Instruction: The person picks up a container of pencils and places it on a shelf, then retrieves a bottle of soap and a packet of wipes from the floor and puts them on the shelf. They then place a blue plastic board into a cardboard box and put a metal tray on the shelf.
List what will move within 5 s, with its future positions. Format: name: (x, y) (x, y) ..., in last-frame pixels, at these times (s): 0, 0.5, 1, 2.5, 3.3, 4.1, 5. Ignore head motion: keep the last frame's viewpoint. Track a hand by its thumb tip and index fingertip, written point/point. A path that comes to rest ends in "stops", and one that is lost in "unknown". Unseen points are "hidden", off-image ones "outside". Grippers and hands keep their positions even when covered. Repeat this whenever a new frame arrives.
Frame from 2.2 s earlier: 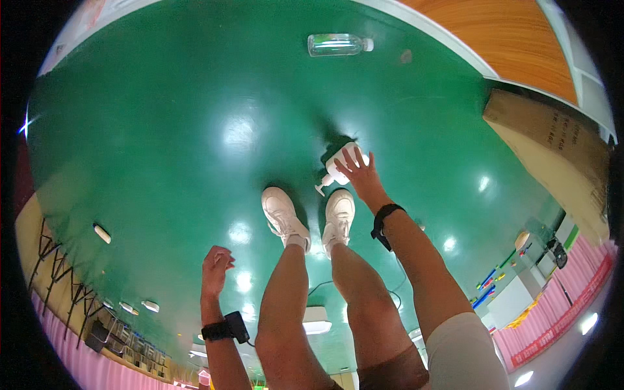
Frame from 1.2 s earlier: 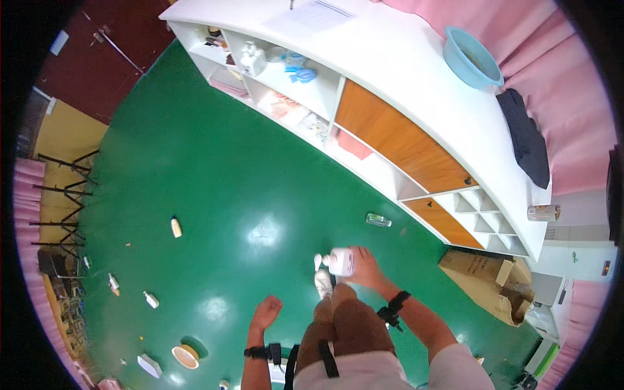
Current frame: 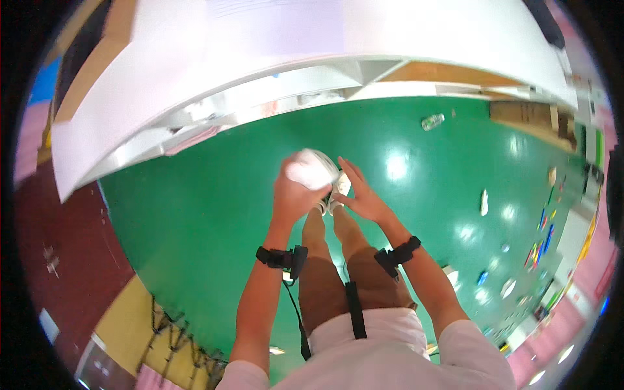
white pump soap bottle: (314, 170) (317, 50) hidden hidden hidden hidden hidden
clear plastic bottle with white cap: (432, 122) (432, 122) (432, 122) (432, 122) (432, 122) (432, 122) (367, 154)
left hand: (330, 179)/(306, 153) (330, 53)/(313, 45) (334, 22)/(326, 17) (399, 159)/(392, 161) (437, 131)/(431, 129) (431, 130)/(430, 117) (374, 165)/(364, 142)
right hand: (336, 196)/(339, 159) (349, 228)/(350, 233) (363, 225)/(361, 230) (382, 225)/(376, 225) (436, 204)/(431, 205) (443, 186)/(440, 190) (423, 209)/(423, 207)

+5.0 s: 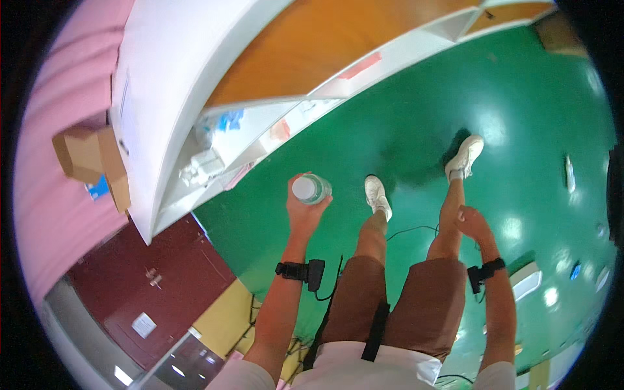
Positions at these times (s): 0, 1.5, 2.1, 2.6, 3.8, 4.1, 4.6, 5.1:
left hand: (331, 195)/(310, 175) (300, 202)/(294, 199) (402, 207)/(405, 198) (592, 242)/(590, 233) unknown
right hand: (456, 217)/(459, 213) (433, 259)/(433, 257) (490, 354)/(489, 349) (528, 347)/(526, 343) unknown

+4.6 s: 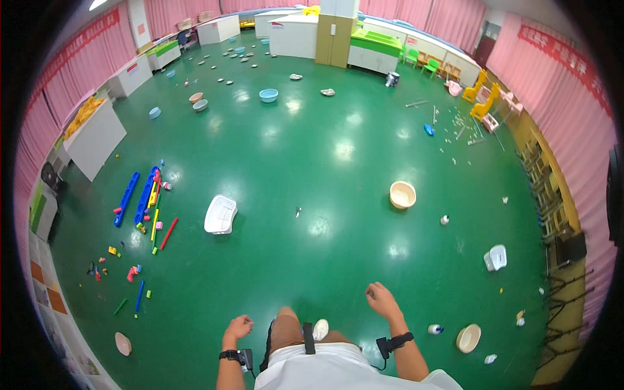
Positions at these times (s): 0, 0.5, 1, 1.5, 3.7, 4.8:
left hand: (252, 321)/(250, 320) (251, 213)/(249, 216) (272, 145)/(269, 148) (280, 115)/(279, 118) (289, 53)/(289, 55) (289, 76)/(288, 78)
right hand: (369, 292)/(369, 290) (348, 193)/(348, 193) (346, 133)/(347, 134) (340, 95)/(340, 95) (315, 54)/(316, 56) (300, 76)/(303, 76)

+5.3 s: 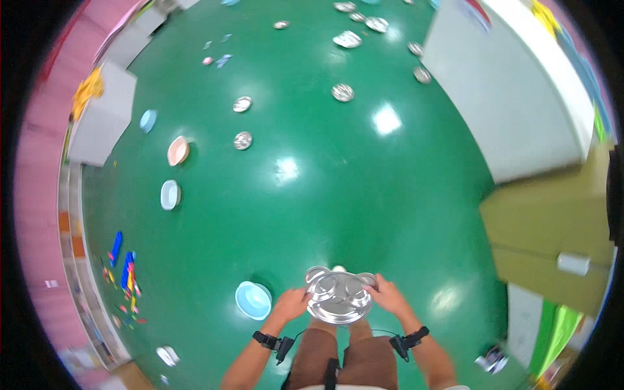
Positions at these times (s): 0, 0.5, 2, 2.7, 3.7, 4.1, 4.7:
bear-shaped metal tray: (338, 295) (226, 266) (105, 260) (109, 320) (106, 344) (103, 350) (104, 355)
left hand: (311, 293)/(304, 294) (215, 280)/(219, 286) (111, 276)/(115, 274) (118, 331)/(119, 328) (114, 351)/(115, 351) (110, 356)/(111, 356) (109, 361)/(110, 361)
right hand: (366, 285)/(373, 282) (237, 221)/(251, 220) (101, 247)/(105, 247) (104, 309)/(108, 309) (103, 335)/(104, 334) (100, 343)/(102, 343) (102, 349)/(104, 348)

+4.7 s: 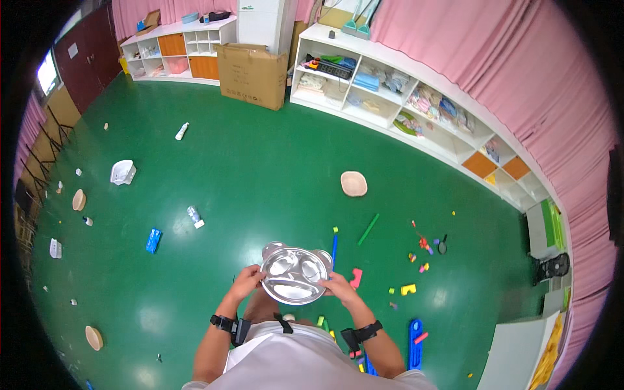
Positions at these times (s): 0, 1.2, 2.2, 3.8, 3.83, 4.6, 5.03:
bear-shaped metal tray: (294, 275) (341, 72) (350, 49) hidden hidden hidden hidden
left hand: (265, 270)/(263, 276) (326, 68)/(326, 70) (339, 46)/(339, 48) (200, 132)/(202, 132) (195, 136)/(196, 136) (95, 232)/(97, 229) (88, 301)/(88, 299)
right hand: (318, 280)/(318, 274) (354, 74)/(353, 76) (360, 53)/(359, 53) (170, 97)/(172, 97) (166, 100)/(167, 100) (82, 192)/(83, 196) (64, 264)/(66, 266)

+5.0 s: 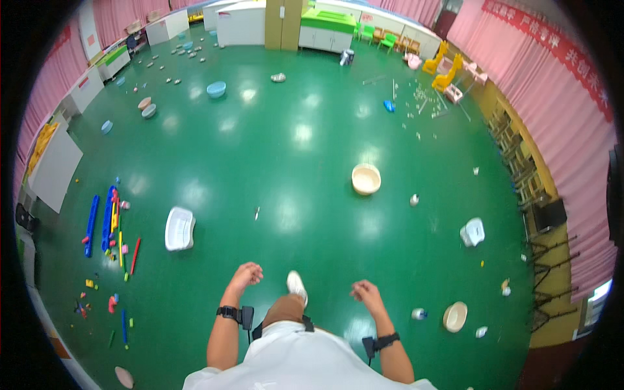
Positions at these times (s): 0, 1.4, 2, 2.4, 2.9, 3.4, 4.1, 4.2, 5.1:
bear-shaped metal tray: (278, 77) (278, 77) (278, 77) (278, 77) (281, 81) (276, 54) (247, 40) (240, 41) (173, 81)
left hand: (256, 264)/(258, 268) (277, 60)/(278, 62) (278, 46)/(279, 47) (275, 58)/(276, 59) (273, 84)/(273, 86) (270, 58)/(270, 60) (246, 45)/(248, 46) (240, 45)/(242, 46) (179, 84)/(182, 84)
right hand: (355, 285)/(352, 284) (322, 72)/(322, 74) (309, 53)/(308, 54) (296, 61)/(296, 63) (287, 81)/(288, 83) (282, 55)/(283, 55) (246, 37)/(245, 39) (238, 38)/(236, 41) (166, 80)/(164, 84)

